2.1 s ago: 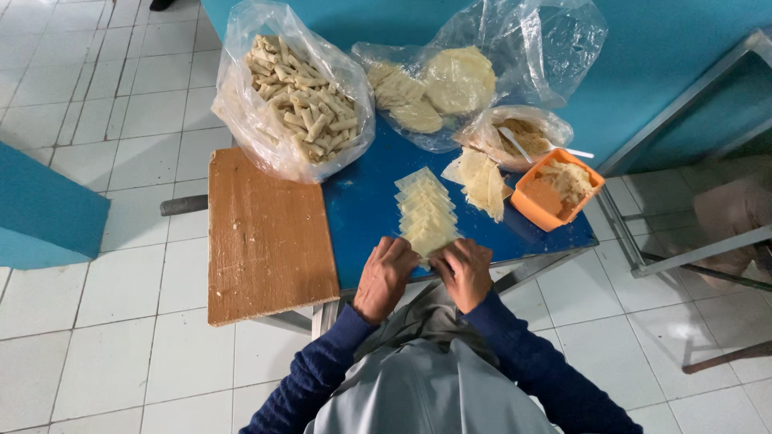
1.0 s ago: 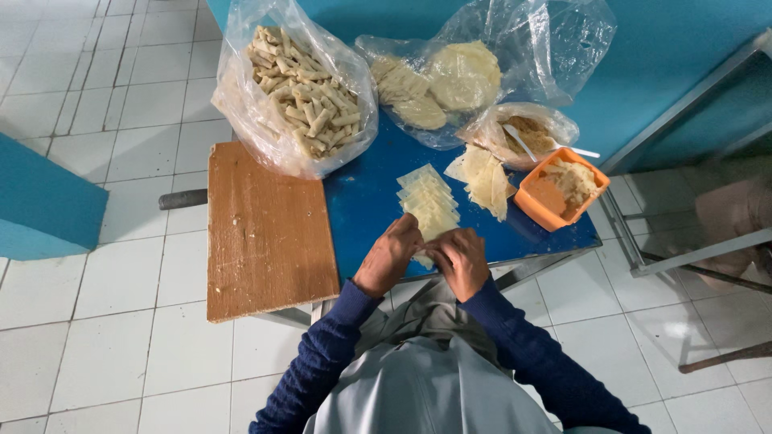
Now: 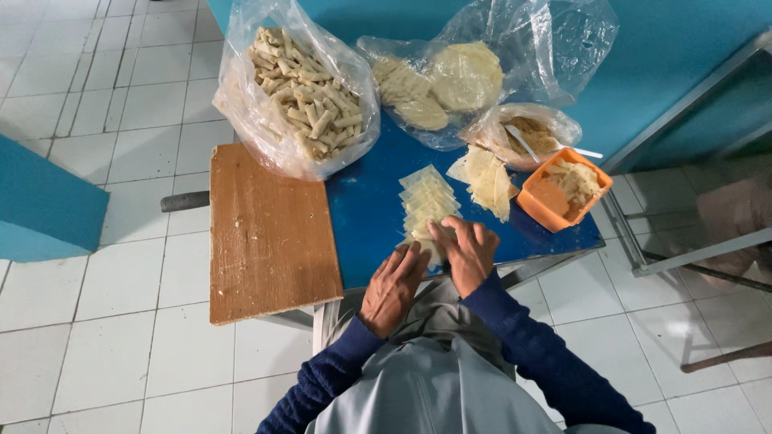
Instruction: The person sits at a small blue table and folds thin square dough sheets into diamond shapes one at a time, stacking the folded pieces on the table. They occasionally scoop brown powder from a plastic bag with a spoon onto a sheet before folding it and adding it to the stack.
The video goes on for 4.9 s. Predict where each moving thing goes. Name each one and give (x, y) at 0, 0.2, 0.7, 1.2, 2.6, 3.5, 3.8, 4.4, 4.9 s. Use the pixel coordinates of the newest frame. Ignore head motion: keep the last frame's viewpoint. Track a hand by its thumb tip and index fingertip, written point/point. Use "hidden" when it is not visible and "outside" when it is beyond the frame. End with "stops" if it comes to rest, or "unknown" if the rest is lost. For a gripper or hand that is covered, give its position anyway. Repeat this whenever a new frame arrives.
white plastic spoon: (522, 142) (522, 142) (522, 142) (521, 138) (533, 144) (449, 248) (449, 251) (446, 257) (445, 256)
thin pale dough sheet: (431, 237) (431, 228) (346, 151) stops
left hand: (418, 276)/(426, 251) (424, 278)/(428, 252) (423, 282)/(431, 255) (428, 282)/(433, 254) (427, 261)/(412, 246) (418, 259)/(414, 245) (411, 248)/(412, 240) (419, 253)/(407, 237) (410, 257)/(396, 231)
right hand: (456, 243)/(429, 222) (444, 239)/(427, 216) (399, 133)/(390, 103) (527, 143)/(534, 135) (558, 151)/(553, 144) (477, 256)/(464, 248) (480, 261)/(464, 251) (473, 271)/(457, 260) (480, 267)/(458, 258)

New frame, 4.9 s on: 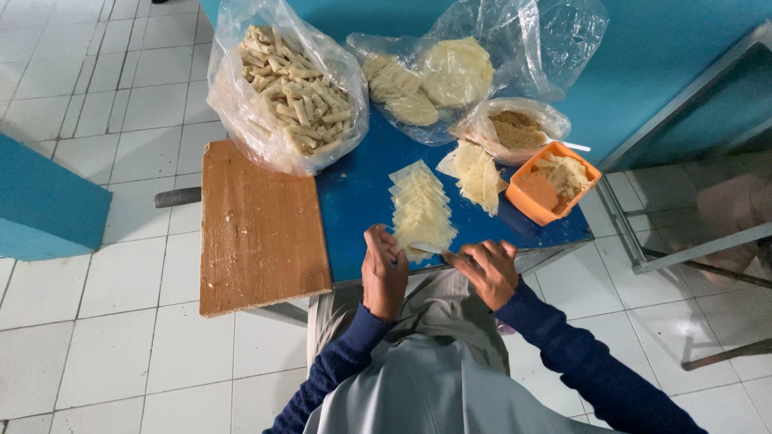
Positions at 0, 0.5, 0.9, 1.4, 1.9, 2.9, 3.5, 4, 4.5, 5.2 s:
white plastic spoon: (433, 250) (432, 251) (445, 242) (517, 134) (526, 137) stops
left hand: (398, 251)/(384, 225) (409, 253)/(387, 222) (416, 252)/(400, 223) (420, 262)/(408, 236) (421, 265)/(413, 239) (421, 263)/(417, 246) (414, 241)/(413, 240) (413, 240)/(412, 238) (412, 240)/(411, 235) (412, 258)/(410, 237)
right hand: (468, 260)/(446, 251) (468, 262)/(445, 253) (481, 256)/(459, 243) (530, 126)/(522, 125) (450, 249)/(450, 241) (432, 236)/(432, 235) (428, 248)/(426, 243) (424, 247)/(424, 238) (422, 241)/(422, 235) (437, 235)/(417, 217)

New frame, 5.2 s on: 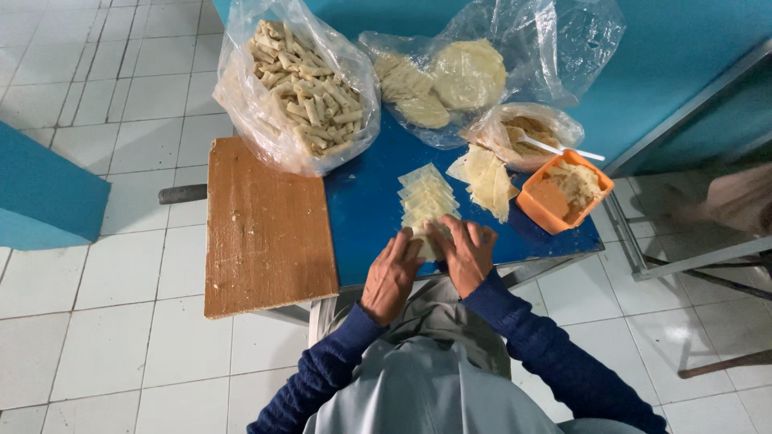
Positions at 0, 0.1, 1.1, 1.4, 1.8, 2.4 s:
right hand: (446, 241)/(427, 222) (446, 234)/(424, 215) (493, 106)/(487, 101) (533, 136)/(532, 129) (551, 129)/(544, 130) (554, 135)/(550, 131)

